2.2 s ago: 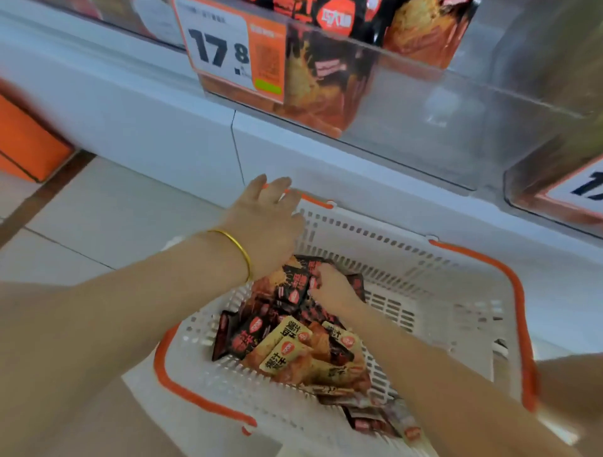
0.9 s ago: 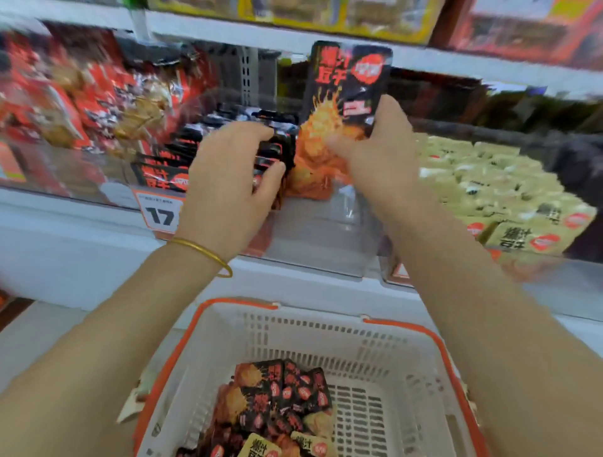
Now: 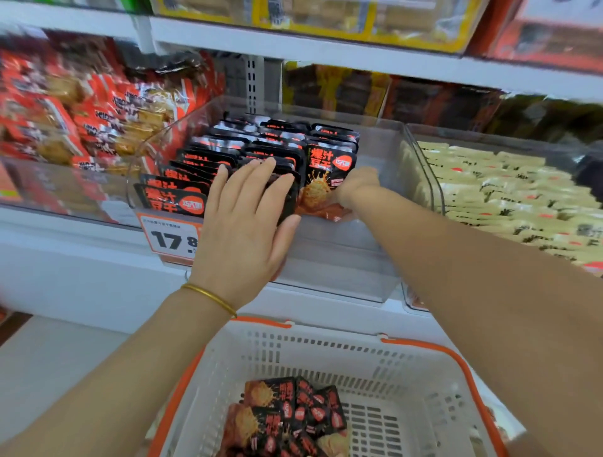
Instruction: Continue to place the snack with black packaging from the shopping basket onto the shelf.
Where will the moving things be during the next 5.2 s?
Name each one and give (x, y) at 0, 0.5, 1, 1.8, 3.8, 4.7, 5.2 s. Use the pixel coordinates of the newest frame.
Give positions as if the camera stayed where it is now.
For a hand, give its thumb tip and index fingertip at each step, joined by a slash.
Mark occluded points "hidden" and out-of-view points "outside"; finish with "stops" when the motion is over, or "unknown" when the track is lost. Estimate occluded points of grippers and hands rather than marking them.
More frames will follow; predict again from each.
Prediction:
black snack packet: (253, 427) (253, 427) (257, 427) (262, 427) (326, 185) (318, 208) (318, 208)
left hand: (290, 208)/(284, 181) (258, 371)/(251, 355) (255, 336)/(257, 314) (249, 375)/(249, 352) (300, 240)/(301, 216) (266, 366)/(272, 343) (262, 366)/(266, 343)

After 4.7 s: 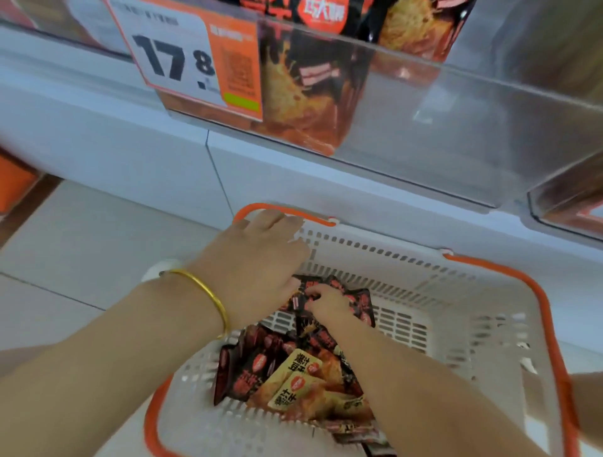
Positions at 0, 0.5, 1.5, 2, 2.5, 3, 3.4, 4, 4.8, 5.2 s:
black snack packet: (300, 295) (295, 295) outside (431, 5) outside (425, 46) (425, 46) (425, 46) (425, 46) hidden
black snack packet: hidden hidden (309, 322) (309, 322) (309, 322) (309, 322) (309, 322) (294, 325) (487, 150) (448, 3)
left hand: (305, 266)/(312, 240) (300, 265)/(304, 238) outside (394, 16)/outside (399, 62)/(399, 1) (296, 272)/(301, 247) (308, 254)/(310, 230) (276, 270)/(279, 248) (478, 82)/(459, 45) (403, 7)/outside
right hand: (311, 305)/(304, 290) (309, 292)/(295, 283) outside (421, 10)/(444, 14) outside (342, 315)/(341, 316) (311, 320)/(326, 315) (308, 317)/(296, 298) (465, 189)/(468, 156) (457, 24)/(479, 6)

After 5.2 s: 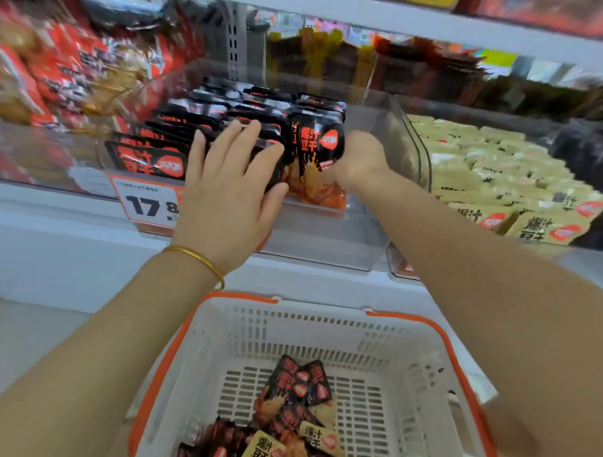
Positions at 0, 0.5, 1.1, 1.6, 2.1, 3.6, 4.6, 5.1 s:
black snack packet: (281, 387) (281, 387) (281, 387) (281, 387) (272, 389) (337, 137) (308, 166) (305, 185)
left hand: (278, 181)/(271, 152) (279, 179)/(272, 154) (266, 314)/(275, 292) (234, 360)/(243, 333) (228, 363)/(236, 336) (271, 182)/(268, 150) (278, 193)/(278, 169) (254, 353)/(251, 348)
right hand: (323, 171)/(333, 162) (311, 174)/(316, 172) (316, 247)/(328, 243) (294, 399)/(297, 377) (293, 399)/(292, 404) (327, 151)/(335, 133) (322, 156)/(344, 144) (307, 382)/(313, 379)

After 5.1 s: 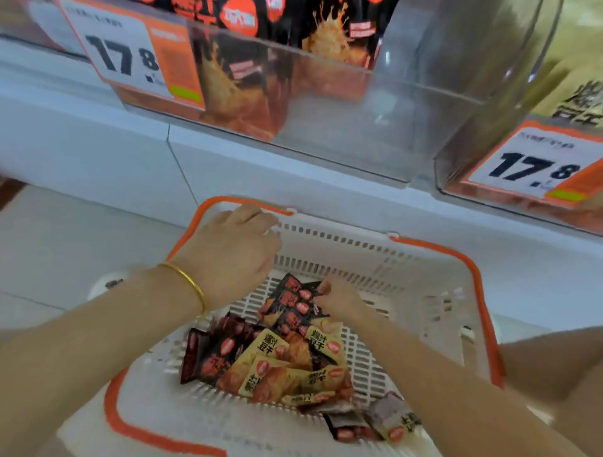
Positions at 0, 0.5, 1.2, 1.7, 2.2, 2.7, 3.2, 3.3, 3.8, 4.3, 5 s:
black snack packet: (287, 307) (278, 308) (346, 213) (372, 4) (347, 22) (336, 76) (336, 76) (336, 76) (336, 76) hidden hidden
black snack packet: (295, 329) (295, 329) (295, 329) (295, 329) (295, 329) (295, 329) (290, 322) (290, 320) (299, 267) outside (345, 20)
left hand: (258, 261)/(256, 257) (250, 273)/(255, 259) (348, 184)/(338, 167) (297, 35)/outside (298, 37)/outside (275, 239)/(279, 212) (266, 262)/(276, 235) (266, 263)/(275, 234) (308, 229)/(312, 203) outside (303, 46)/(295, 4)
right hand: (315, 297)/(321, 296) (292, 310)/(299, 312) (346, 237)/(336, 208) (361, 53)/(382, 37) (331, 65)/(352, 64) (323, 224)/(332, 223) (297, 322)/(305, 312) (294, 322)/(302, 322) (320, 248)/(324, 246) outside (335, 47)/(356, 51)

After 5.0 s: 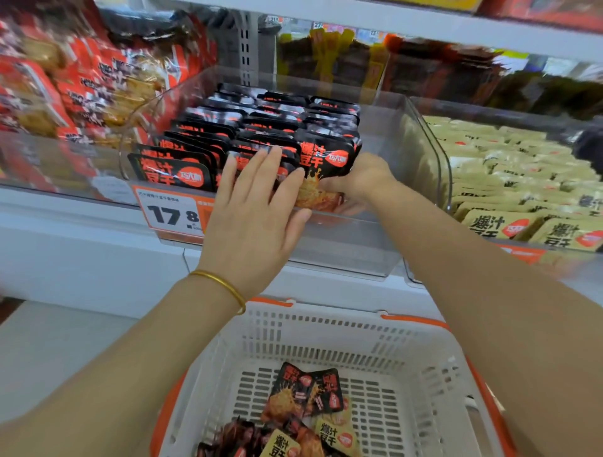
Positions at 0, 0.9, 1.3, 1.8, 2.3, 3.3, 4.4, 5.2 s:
black snack packet: (322, 172) (318, 189) (318, 189) (318, 189) hidden hidden hidden hidden
black snack packet: (324, 392) (320, 391) (332, 376) (350, 320) (335, 162) (321, 185) stops
black snack packet: (287, 393) (287, 393) (287, 393) (287, 393) (287, 393) (287, 393) (279, 397) (291, 346)
left hand: (302, 205)/(292, 175) (293, 342)/(291, 326) (298, 344)/(300, 327) (362, 299)/(353, 288) (303, 201)/(297, 173) (302, 272)/(300, 254) (251, 347)/(256, 330) (288, 326)/(277, 304)
right hand: (318, 187)/(332, 185) (331, 395)/(330, 376) (349, 366)/(340, 363) (354, 325)/(348, 303) (332, 170)/(344, 162) (351, 220)/(379, 213) (294, 402)/(275, 375) (304, 333)/(303, 323)

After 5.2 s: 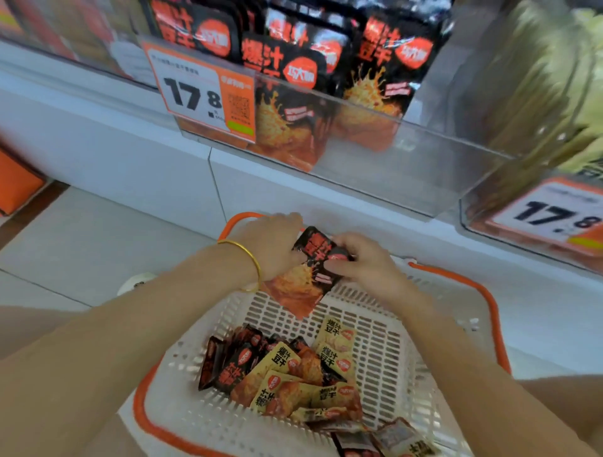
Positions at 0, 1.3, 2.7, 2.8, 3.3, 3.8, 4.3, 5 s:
black snack packet: (307, 271) (385, 86) (381, 99) (381, 99) (381, 99) hidden hidden hidden
black snack packet: (237, 366) (237, 366) (236, 370) (241, 361) (363, 258) (411, 63) (382, 92) (385, 100)
left hand: (308, 251)/(300, 228) (340, 112)/(336, 70) (264, 286)/(269, 265) (262, 288)/(266, 268) (362, 208)/(368, 191) (339, 120)/(341, 83) (318, 125)/(336, 90) (237, 282)/(250, 254)
right hand: (323, 262)/(324, 252) (375, 100)/(396, 94) (246, 357)/(249, 347) (252, 348)/(259, 342) (370, 240)/(381, 212) (411, 49)/(445, 7) (385, 93)/(439, 43) (261, 320)/(248, 303)

